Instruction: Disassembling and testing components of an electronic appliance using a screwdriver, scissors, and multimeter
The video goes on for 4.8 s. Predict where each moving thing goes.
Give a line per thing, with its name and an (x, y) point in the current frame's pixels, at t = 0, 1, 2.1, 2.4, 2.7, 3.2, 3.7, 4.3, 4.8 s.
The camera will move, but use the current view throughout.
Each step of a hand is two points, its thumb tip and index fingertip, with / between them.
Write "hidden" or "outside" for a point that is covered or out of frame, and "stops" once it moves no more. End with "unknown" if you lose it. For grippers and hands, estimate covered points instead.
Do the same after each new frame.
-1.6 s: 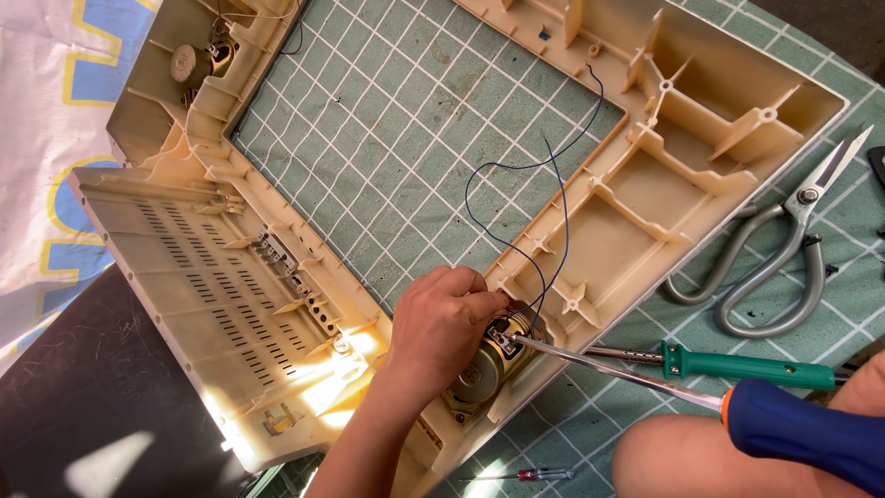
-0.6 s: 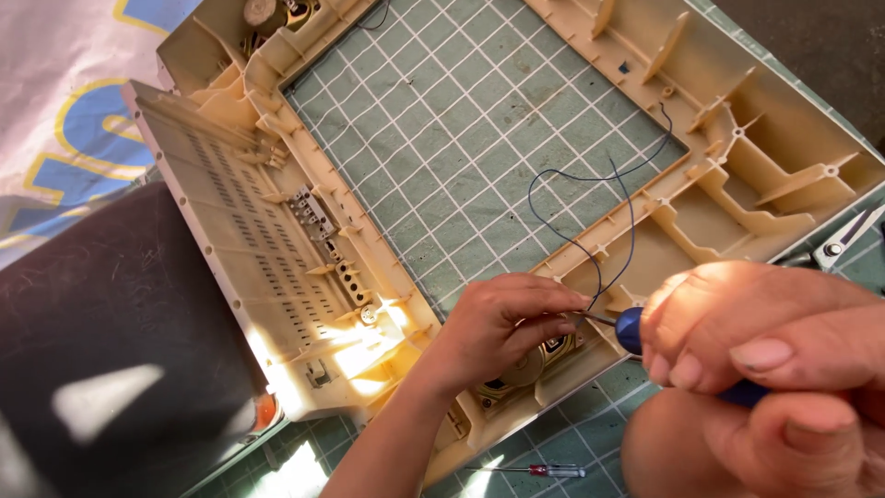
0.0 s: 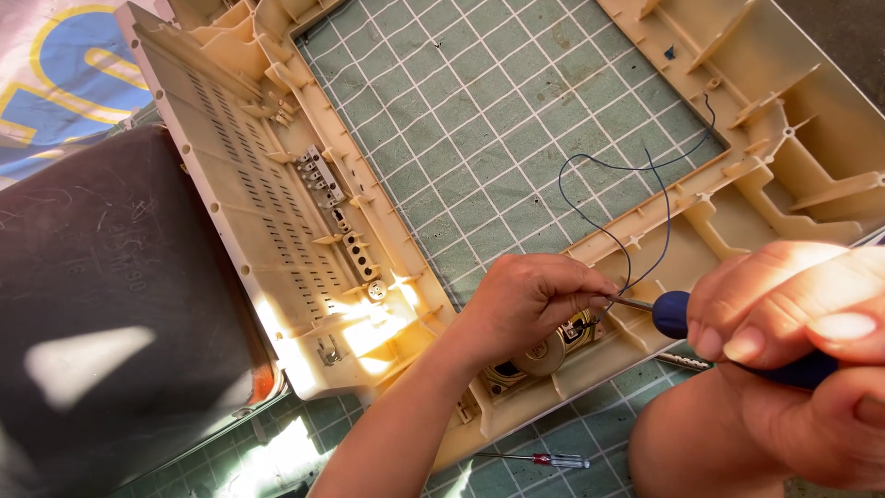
large screwdriver with blue and orange handle: (675, 314) (672, 305) (681, 313) (683, 298) (661, 324) (667, 333) (654, 332) (684, 348) (688, 376)
left hand: (605, 301)/(615, 291) (596, 297)/(608, 292) (574, 295)/(610, 288) (595, 306)/(605, 288) (580, 297)/(613, 287) (587, 302)/(601, 294) (591, 303)/(598, 299) (584, 304)/(601, 301) (570, 301)/(593, 303)
right hand: (874, 405)/(814, 339) (732, 379)/(752, 310) (664, 357)/(787, 250) (607, 337)/(732, 258) (677, 377)/(711, 275) (689, 397)/(702, 292) (667, 397)/(695, 288) (668, 432)/(672, 315) (703, 449)/(670, 319)

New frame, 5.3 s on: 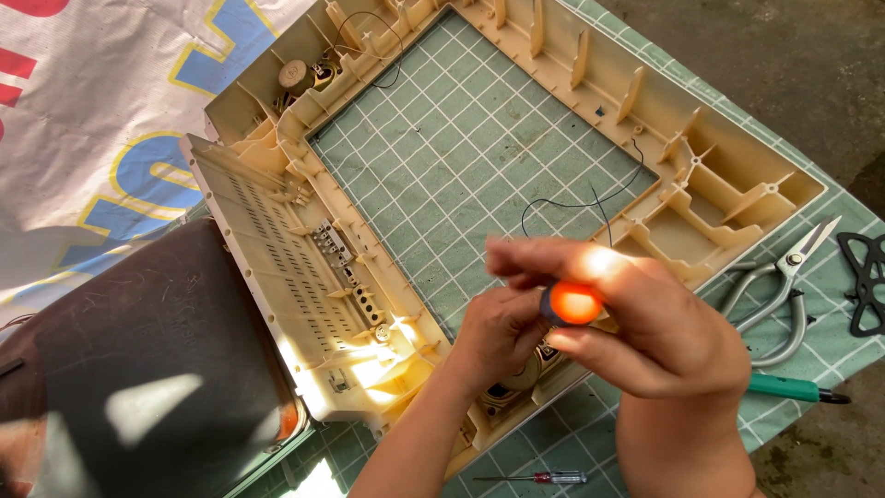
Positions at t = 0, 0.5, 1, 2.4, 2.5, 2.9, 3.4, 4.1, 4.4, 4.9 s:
large screwdriver with blue and orange handle: (561, 306) (548, 315) (536, 318) (561, 316) (555, 313) (560, 321) (567, 310) (552, 297) (552, 299) (535, 292)
left hand: (550, 321)/(561, 313) (544, 322)/(544, 324) (545, 326)/(541, 323) (537, 320)/(555, 311) (537, 321)/(550, 314) (542, 318)/(546, 322) (538, 317)/(554, 315) (548, 320)/(537, 323) (542, 310)/(548, 312) (540, 311)/(545, 310)
right hand: (556, 346)/(525, 258) (567, 352)/(551, 287) (546, 355)/(528, 283) (588, 365)/(571, 261) (581, 352)/(559, 284) (582, 390)/(550, 289) (577, 379)/(569, 274) (524, 339)/(522, 266) (568, 346)/(524, 246) (568, 319)/(532, 231)

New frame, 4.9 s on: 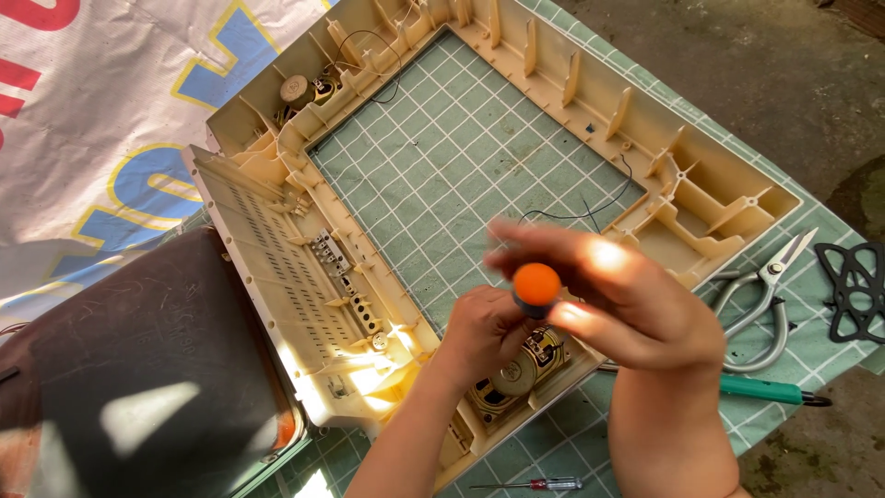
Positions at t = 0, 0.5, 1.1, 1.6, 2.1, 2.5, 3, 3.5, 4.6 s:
large screwdriver with blue and orange handle: (534, 293) (558, 293) (591, 282) (560, 290) (573, 316) (563, 292) (591, 307) (533, 331) (534, 302)
left hand: (536, 316)/(541, 315) (536, 320)/(541, 321) (544, 315)/(553, 310) (521, 323)/(532, 322) (534, 320)/(535, 324) (517, 331)/(522, 319) (548, 321)/(552, 322) (525, 340)/(516, 327) (548, 320)/(547, 311)
right hand: (565, 319)/(531, 236) (548, 337)/(524, 240) (576, 307)/(558, 255) (547, 313)/(523, 257) (516, 350)/(569, 309) (521, 295)/(523, 285) (566, 342)/(532, 300) (497, 365)/(486, 310) (492, 313)/(479, 291)

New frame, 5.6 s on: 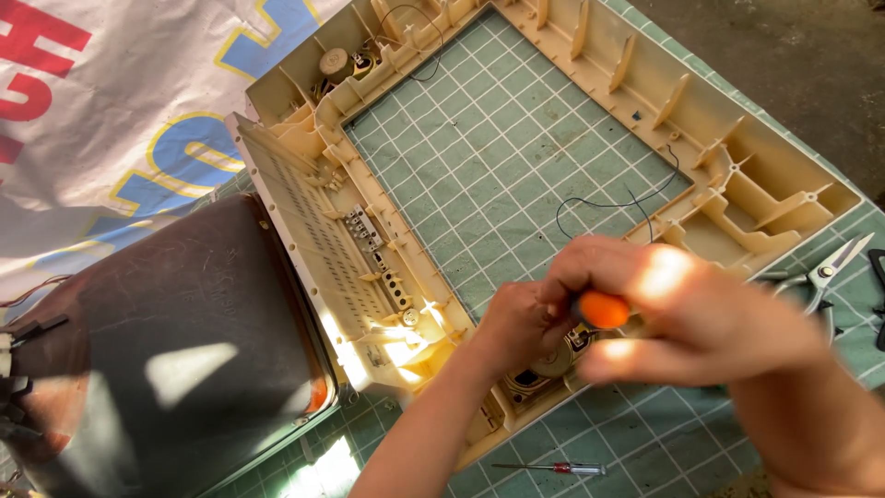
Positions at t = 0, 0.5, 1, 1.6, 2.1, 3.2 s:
large screwdriver with blue and orange handle: (595, 308) (611, 280) (619, 312) (586, 302) (582, 289) (617, 267)
left hand: (570, 328)/(567, 312) (571, 308)/(560, 311) (576, 317)/(596, 306) (609, 307)/(614, 296) (567, 299)/(562, 290) (578, 316)/(550, 300)
right hand: (578, 357)/(554, 298) (564, 272)/(565, 267) (600, 374)/(499, 314) (583, 342)/(533, 292) (542, 311)/(538, 289) (563, 263)/(575, 248)

